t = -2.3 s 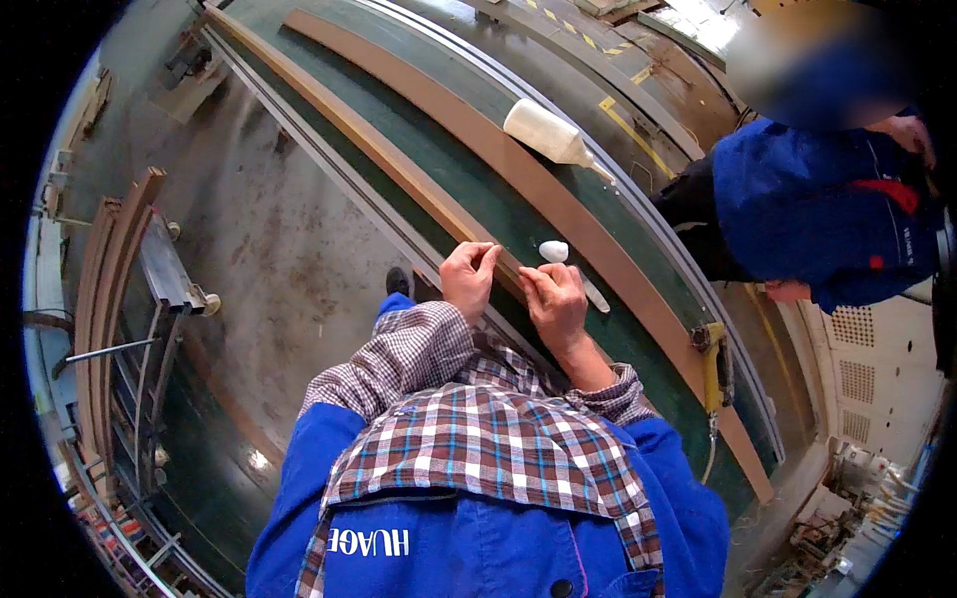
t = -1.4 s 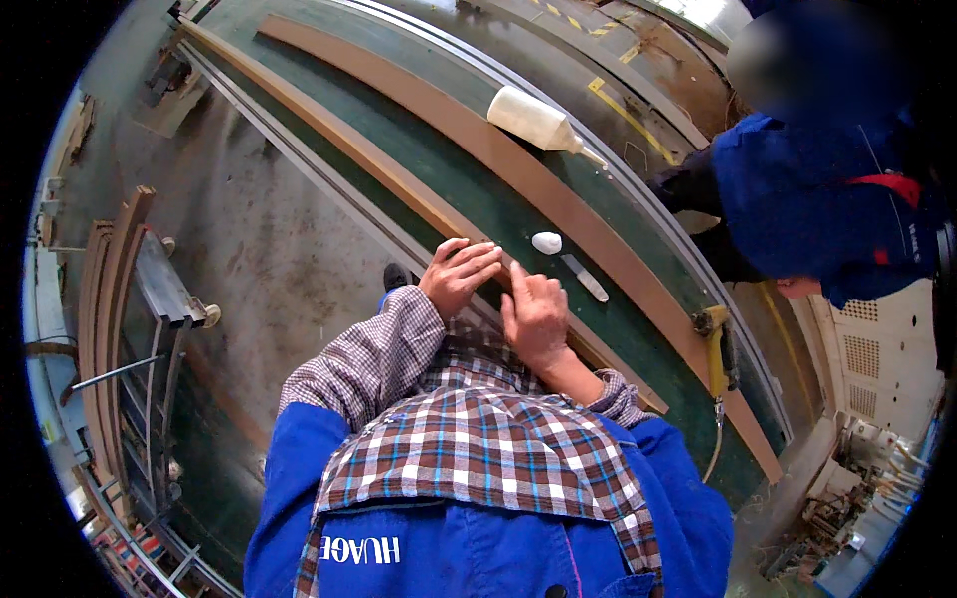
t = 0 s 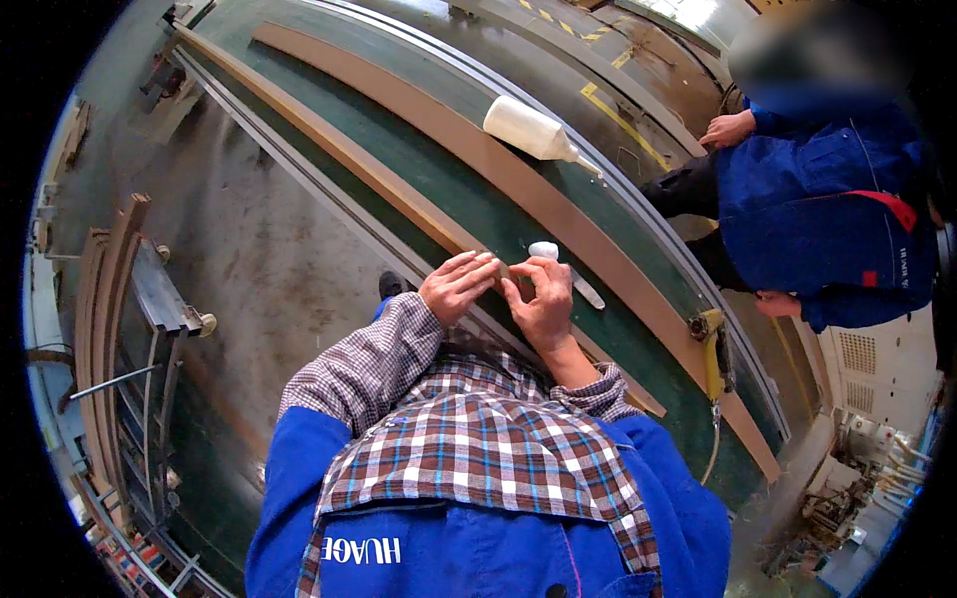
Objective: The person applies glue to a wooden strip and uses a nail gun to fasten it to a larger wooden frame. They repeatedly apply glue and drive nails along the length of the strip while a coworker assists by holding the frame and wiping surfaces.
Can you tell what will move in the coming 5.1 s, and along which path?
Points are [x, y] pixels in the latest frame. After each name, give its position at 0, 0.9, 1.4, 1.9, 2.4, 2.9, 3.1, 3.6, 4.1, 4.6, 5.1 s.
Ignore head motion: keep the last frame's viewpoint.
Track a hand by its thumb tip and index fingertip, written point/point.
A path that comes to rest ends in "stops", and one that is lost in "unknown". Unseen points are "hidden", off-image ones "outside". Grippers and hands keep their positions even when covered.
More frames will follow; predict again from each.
left hand: [478, 288]/[494, 275] [479, 292]/[495, 277] [479, 293]/[487, 277] [483, 301]/[495, 279] [489, 298]/[502, 279] [491, 291]/[501, 273] [494, 288]/[502, 268] [494, 277]/[500, 260] [482, 287]/[490, 269] stops

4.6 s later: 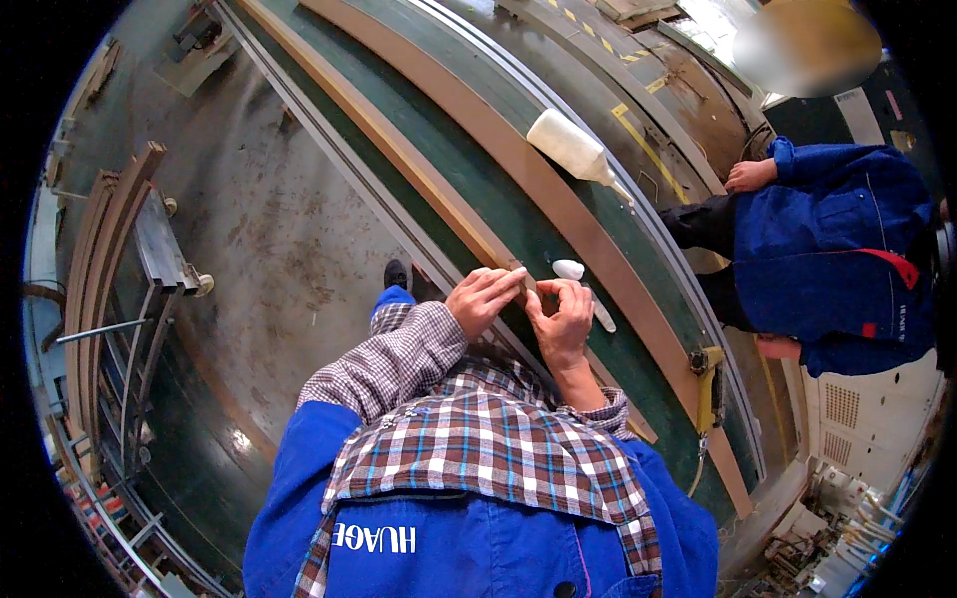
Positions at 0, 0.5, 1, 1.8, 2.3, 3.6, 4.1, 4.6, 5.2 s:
yellow pneumatic nail gun: [709, 384] [709, 384] [709, 384] [709, 384] [709, 384] [709, 384] [721, 357] [755, 454] [715, 517]
left hand: [504, 301]/[517, 282] [501, 303]/[515, 284] [499, 296]/[516, 278] [499, 287]/[513, 278] [497, 288]/[513, 277] [520, 315]/[524, 283] [532, 324]/[532, 294] [504, 339]/[505, 308] [503, 330]/[511, 308]
right hand: [533, 294]/[544, 288] [531, 296]/[544, 287] [523, 306]/[543, 285] [538, 305]/[561, 276] [535, 302]/[560, 275] [667, 347]/[682, 340] [706, 377]/[719, 376] [741, 483]/[744, 464] [731, 509]/[722, 510]

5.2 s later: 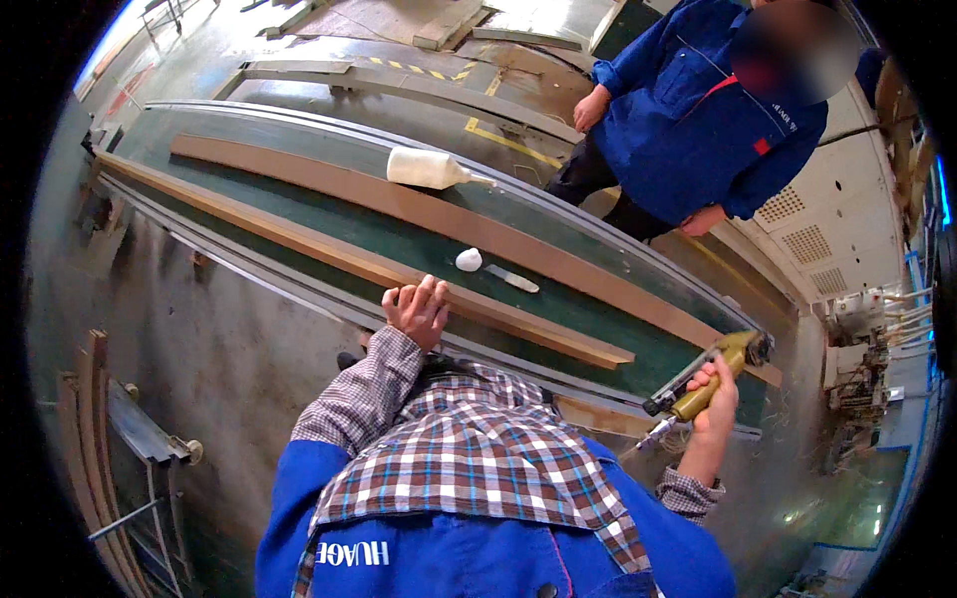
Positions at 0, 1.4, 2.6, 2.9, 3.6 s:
yellow pneumatic nail gun: [715, 374] [532, 286] [514, 271] [506, 272] [488, 257]
left hand: [444, 308]/[441, 285] [447, 305]/[455, 284] [432, 306]/[441, 275] [446, 308]/[446, 289] [488, 323]/[455, 286]
right hand: [722, 356]/[716, 363] [528, 296]/[513, 274] [509, 287]/[502, 264] [494, 291]/[494, 265] [483, 282]/[478, 258]

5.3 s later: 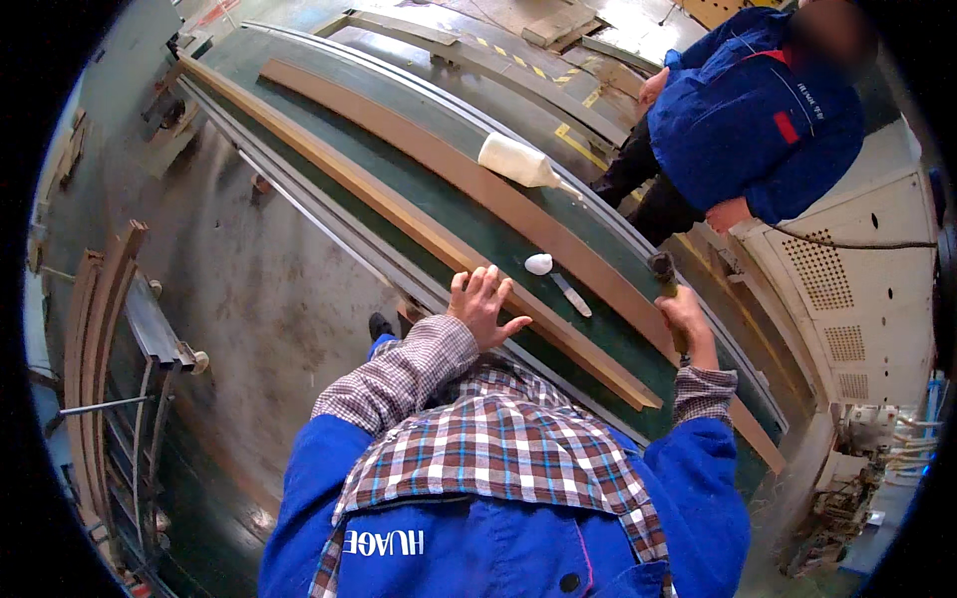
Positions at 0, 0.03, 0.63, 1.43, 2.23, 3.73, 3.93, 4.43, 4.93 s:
yellow pneumatic nail gun: [667, 284] [664, 288] [637, 283] [549, 265] [550, 264] [565, 283] [571, 283] [567, 290] [598, 289]
left hand: [525, 322]/[507, 281] [523, 322]/[506, 281] [504, 329]/[489, 286] [532, 338]/[518, 291] [536, 338]/[521, 290] [500, 313]/[499, 287] stops
right hand: [659, 302]/[664, 302] [658, 304]/[665, 302] [631, 301]/[640, 283] [563, 294]/[547, 280] [567, 291]/[552, 286] [581, 313]/[565, 299] [584, 313]/[572, 302] [584, 317]/[572, 305] [610, 323]/[595, 307]

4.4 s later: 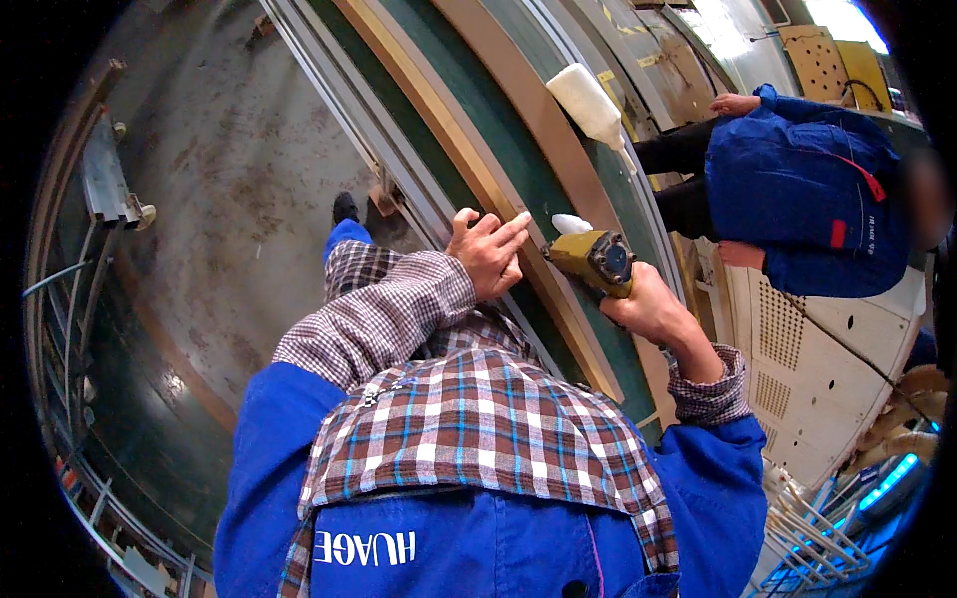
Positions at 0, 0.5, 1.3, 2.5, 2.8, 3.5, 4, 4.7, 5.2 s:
yellow pneumatic nail gun: [600, 268] [626, 278] [660, 319] [647, 305] [649, 308] [655, 302] [655, 297] [674, 306] [724, 398]
left hand: [512, 259]/[521, 232] [512, 256]/[525, 225] [486, 255]/[517, 228] [463, 237]/[503, 217] [475, 248]/[508, 220] [487, 252]/[519, 222] [495, 243]/[525, 218] [495, 233]/[520, 208] [469, 223]/[486, 200]
right hand: [607, 302]/[597, 283] [626, 316]/[615, 291] [650, 329]/[666, 321] [624, 322]/[642, 314] [623, 321]/[646, 314] [629, 314]/[657, 310] [636, 315]/[658, 309] [649, 327]/[667, 327] [700, 418]/[708, 405]

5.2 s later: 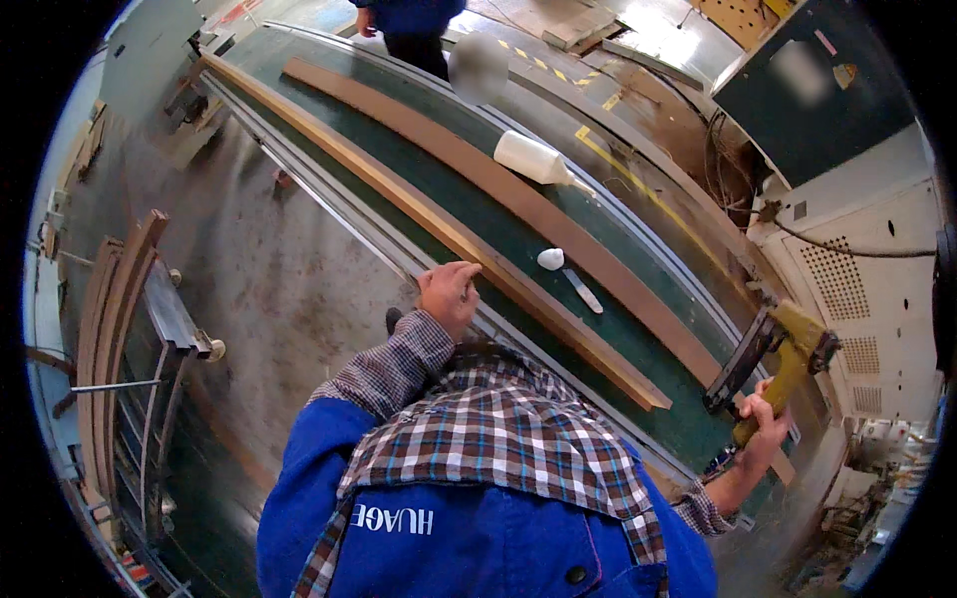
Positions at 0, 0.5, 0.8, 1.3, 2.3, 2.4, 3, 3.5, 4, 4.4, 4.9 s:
yellow pneumatic nail gun: [775, 363] [724, 324] [709, 316] [670, 297] [670, 284] [687, 286] [705, 273] [728, 255] [700, 224] [693, 226] [686, 232]
left hand: [470, 291]/[477, 267] [517, 304]/[525, 273] [517, 311]/[524, 278] [514, 304]/[522, 279] [526, 313]/[529, 274] [530, 318]/[532, 274] [543, 334]/[531, 285] [536, 335]/[531, 291] [528, 326]/[533, 289] stops
right hand: [755, 396]/[762, 380] [730, 371]/[719, 342] [706, 352]/[698, 331] [665, 327]/[665, 320] [672, 300]/[669, 309] [690, 298]/[685, 312] [721, 298]/[713, 319] [743, 267]/[736, 275] [719, 237]/[717, 237] [714, 234]/[709, 232] [709, 237]/[707, 243]

